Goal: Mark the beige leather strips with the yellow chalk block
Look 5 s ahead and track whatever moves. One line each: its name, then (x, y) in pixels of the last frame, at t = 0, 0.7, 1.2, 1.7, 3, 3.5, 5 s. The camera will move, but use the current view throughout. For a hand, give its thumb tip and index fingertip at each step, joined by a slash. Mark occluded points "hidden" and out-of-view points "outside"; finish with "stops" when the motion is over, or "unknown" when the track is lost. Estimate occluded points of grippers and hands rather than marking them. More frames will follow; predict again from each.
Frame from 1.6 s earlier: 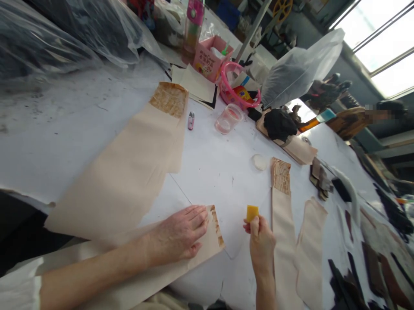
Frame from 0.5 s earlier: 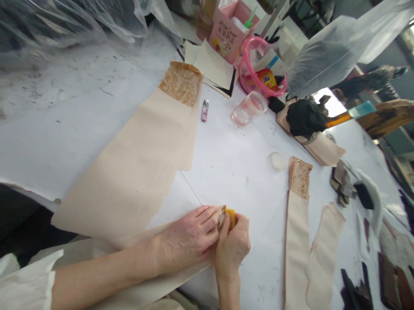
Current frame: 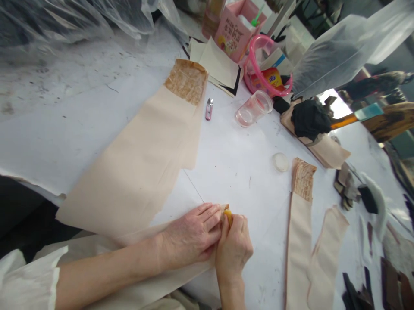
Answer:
yellow chalk block: (228, 216) (247, 224) (228, 210) (234, 220) (246, 201) (230, 194) (231, 205)
beige leather strip: (152, 286) (165, 282) (173, 275) (169, 279) (167, 278) (163, 283) (169, 276)
left hand: (218, 243)/(228, 224) (213, 243)/(222, 224) (220, 238)/(229, 221) (216, 240)/(225, 221) (215, 243)/(221, 220) (218, 239)/(225, 217) (217, 238)/(224, 213)
right hand: (226, 217)/(225, 223) (243, 219)/(248, 225) (226, 204)/(227, 213) (233, 212)/(236, 217) (240, 197)/(242, 204) (230, 192)/(230, 199) (228, 200)/(232, 205)

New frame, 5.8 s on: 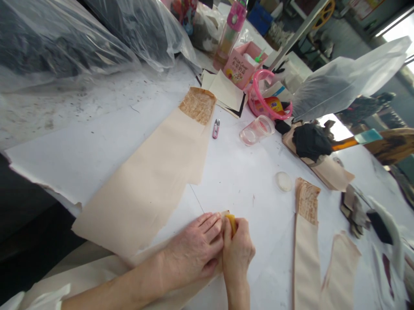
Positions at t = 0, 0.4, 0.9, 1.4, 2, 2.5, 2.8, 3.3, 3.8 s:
yellow chalk block: (232, 223) (234, 209) (232, 234) (247, 222) (235, 215) (232, 222) (242, 212) (235, 220) (261, 225)
beige leather strip: (168, 298) (167, 300) (164, 305) (163, 307) (163, 305) (164, 305) stops
left hand: (221, 259)/(229, 232) (219, 262)/(226, 237) (220, 264)/(230, 233) (218, 263)/(225, 236) (221, 260)/(228, 232) (222, 259)/(229, 231) (220, 269)/(224, 240) (221, 265)/(227, 236) (218, 271)/(225, 243)
right hand: (230, 219)/(231, 227) (235, 205)/(236, 213) (231, 229)/(232, 238) (245, 216)/(245, 225) (235, 211)/(236, 219) (229, 220)/(230, 229) (240, 209)/(240, 217) (234, 215)/(235, 224) (261, 225)/(260, 223)

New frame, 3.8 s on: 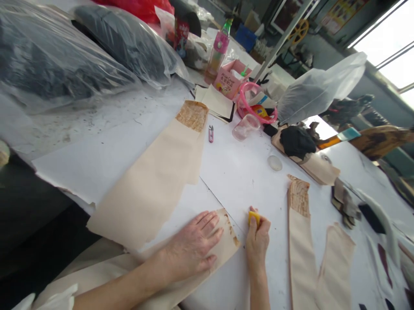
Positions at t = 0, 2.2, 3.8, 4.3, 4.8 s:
yellow chalk block: (254, 218) hidden hidden hidden (247, 227)
beige leather strip: (171, 292) (240, 210) hidden (222, 209) (222, 209)
clear plastic jar with red label: (246, 127) (246, 127) (246, 139) (146, 118) (127, 116)
left hand: (216, 260)/(221, 234) (224, 209)/(223, 207) (253, 150)/(244, 133) (158, 126)/(141, 106) (141, 131)/(115, 113)

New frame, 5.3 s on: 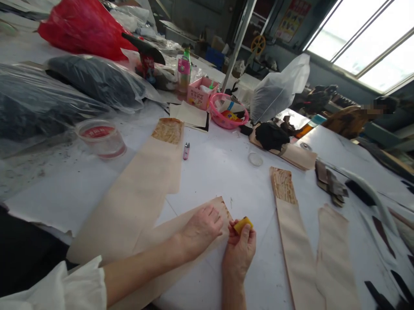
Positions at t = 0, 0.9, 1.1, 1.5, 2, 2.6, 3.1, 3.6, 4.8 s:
yellow chalk block: (243, 226) (237, 231) (235, 231) (241, 231) (248, 233) (244, 245) (237, 260) (238, 274) (249, 299)
beige leather strip: (162, 238) (169, 237) (171, 234) (168, 235) (168, 234) (170, 232) (168, 240) stops
left hand: (219, 228)/(221, 224) (226, 238)/(230, 225) (225, 237)/(230, 226) (226, 236)/(230, 228) (226, 239)/(232, 229) (226, 247)/(225, 241) (239, 246)/(235, 252) (240, 253)/(233, 259) (231, 225)/(228, 230)
right hand: (247, 223)/(243, 223) (235, 230)/(235, 234) (235, 227)/(233, 232) (238, 223)/(240, 229) (253, 224)/(252, 230) (248, 238)/(243, 241) (240, 252)/(236, 251) (241, 265)/(234, 260) (255, 286)/(249, 268)

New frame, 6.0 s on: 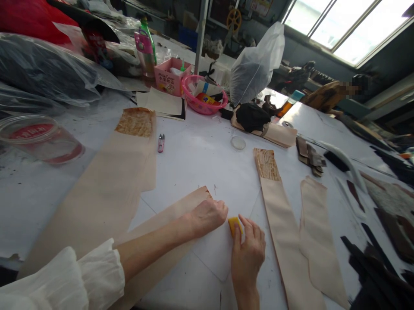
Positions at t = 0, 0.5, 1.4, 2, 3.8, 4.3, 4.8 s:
beige leather strip: (154, 226) (152, 262) (139, 277) (130, 255) (151, 262) (145, 268) (135, 309)
left hand: (216, 212)/(219, 217) (212, 211)/(211, 213) (205, 226)/(197, 228) (215, 243)/(209, 254) (205, 200)/(202, 204) (211, 204)/(204, 205) (217, 236)/(206, 246)
right hand: (236, 224)/(238, 216) (213, 220)/(210, 215) (214, 231)/(209, 244) (213, 251)/(212, 240) unknown

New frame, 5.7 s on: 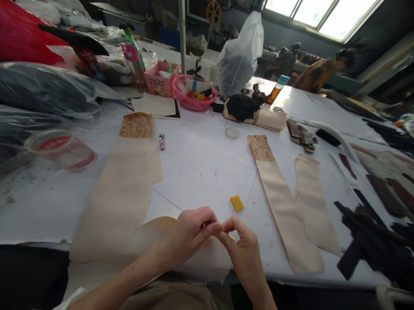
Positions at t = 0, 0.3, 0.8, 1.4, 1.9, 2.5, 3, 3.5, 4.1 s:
beige leather strip: (150, 236) (143, 246) (156, 251) (153, 255) (155, 254) (154, 253) (155, 252) stops
left hand: (221, 224)/(214, 232) (213, 252)/(198, 267) (208, 273)/(194, 289) (208, 297)/outside (208, 291)/(193, 306) (207, 296)/outside (209, 289)/(195, 306) (209, 290)/(194, 307) (204, 271)/(191, 290)
right hand: (215, 226)/(222, 235) (206, 256)/(213, 273) (211, 287)/outside (205, 307)/outside outside (217, 309)/outside (209, 307)/outside (214, 293)/outside (257, 263)/(254, 279)

